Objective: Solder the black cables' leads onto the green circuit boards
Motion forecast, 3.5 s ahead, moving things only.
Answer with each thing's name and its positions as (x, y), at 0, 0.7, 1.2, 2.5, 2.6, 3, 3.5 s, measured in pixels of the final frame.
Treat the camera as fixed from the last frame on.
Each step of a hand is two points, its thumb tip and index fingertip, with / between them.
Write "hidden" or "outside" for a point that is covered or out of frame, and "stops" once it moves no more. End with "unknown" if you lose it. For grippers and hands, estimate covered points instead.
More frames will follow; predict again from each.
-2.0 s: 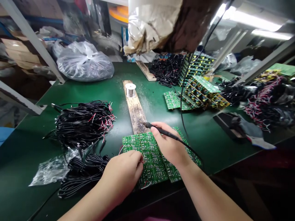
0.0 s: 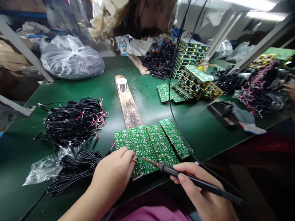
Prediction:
black soldering iron: (187, 177) (183, 176) (186, 178) (211, 170) (215, 170) (204, 169) (188, 168)
left hand: (131, 157)/(131, 160) (132, 159)/(132, 162) (132, 159)/(131, 163) (134, 160)/(133, 160) (134, 162)/(135, 160) (137, 162)/(137, 164) (136, 163)/(139, 162)
right hand: (181, 176)/(175, 170) (176, 174)/(171, 168) (179, 177)/(174, 169) (206, 165)/(199, 162) (210, 164)/(201, 161) (199, 166)/(193, 162) (179, 165)/(174, 162)

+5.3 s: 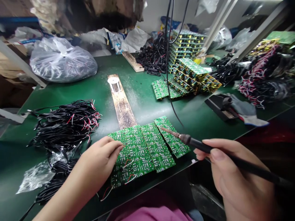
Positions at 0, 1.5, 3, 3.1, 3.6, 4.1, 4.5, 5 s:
black soldering iron: hidden (168, 156) (174, 155) (173, 156) (179, 153) (170, 156) (167, 152) (167, 156)
black cable with red and white leads: (65, 168) (72, 165) (72, 165) (72, 164) (70, 164) (74, 164) stops

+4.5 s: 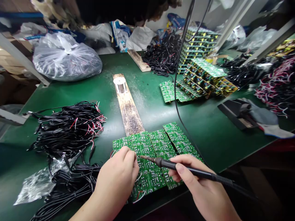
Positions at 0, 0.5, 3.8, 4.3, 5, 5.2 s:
black soldering iron: (184, 169) (187, 178) (190, 174) (203, 160) (149, 146) (144, 145)
black cable with red and white leads: (76, 179) (76, 179) (76, 194) hidden hidden hidden
black cable with red and white leads: hidden hidden (57, 163) (67, 169) (68, 167) (66, 168)
left hand: (133, 159)/(134, 163) (133, 160)/(134, 163) (50, 146)/(59, 146) (125, 140)/(122, 149) (130, 146)/(135, 148) (129, 147)/(134, 150)
right hand: (176, 164)/(171, 164) (178, 173)/(172, 167) (191, 173)/(183, 168) (196, 159)/(189, 153) (143, 146)/(137, 134) (140, 145)/(131, 134)

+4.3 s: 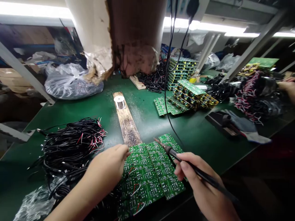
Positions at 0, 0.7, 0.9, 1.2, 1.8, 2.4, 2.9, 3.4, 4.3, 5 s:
black soldering iron: (189, 165) (146, 156) (142, 155) (143, 156) (158, 160) (166, 166) (165, 166) (164, 163) (158, 140) (150, 137)
left hand: (125, 153)/(122, 161) (129, 158)/(134, 159) (129, 159)/(133, 162) (129, 158)/(131, 162) (129, 156)/(129, 160) (127, 157)/(126, 163) (127, 158)/(126, 163) (127, 158)/(126, 164) (128, 158)/(126, 163) (125, 156)/(130, 160)
right hand: (184, 165)/(178, 160) (141, 157)/(135, 146) (138, 156)/(131, 146) (139, 157)/(132, 146) (151, 158)/(146, 153) (161, 162)/(157, 160) (159, 164)/(154, 161) (158, 159)/(154, 159) (152, 138)/(148, 136) (143, 136)/(141, 134)

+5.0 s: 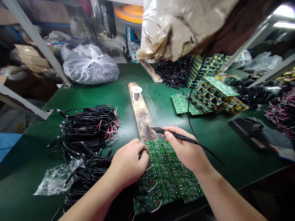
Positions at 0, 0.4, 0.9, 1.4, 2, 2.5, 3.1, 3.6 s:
black soldering iron: (174, 135) (174, 135) (171, 146) (164, 149) (203, 167) (204, 176) (195, 166) (194, 166)
black cable with red and white leads: (94, 168) (95, 169) (95, 169) (97, 169) (99, 168) (102, 166) (103, 164) (102, 164)
right hand: (167, 133)/(163, 130) (166, 132)/(163, 130) (161, 146)/(158, 137) (157, 148)/(154, 137) (193, 165)/(189, 159) (194, 172)/(189, 167) (189, 161)/(181, 159) (186, 163)/(181, 160)

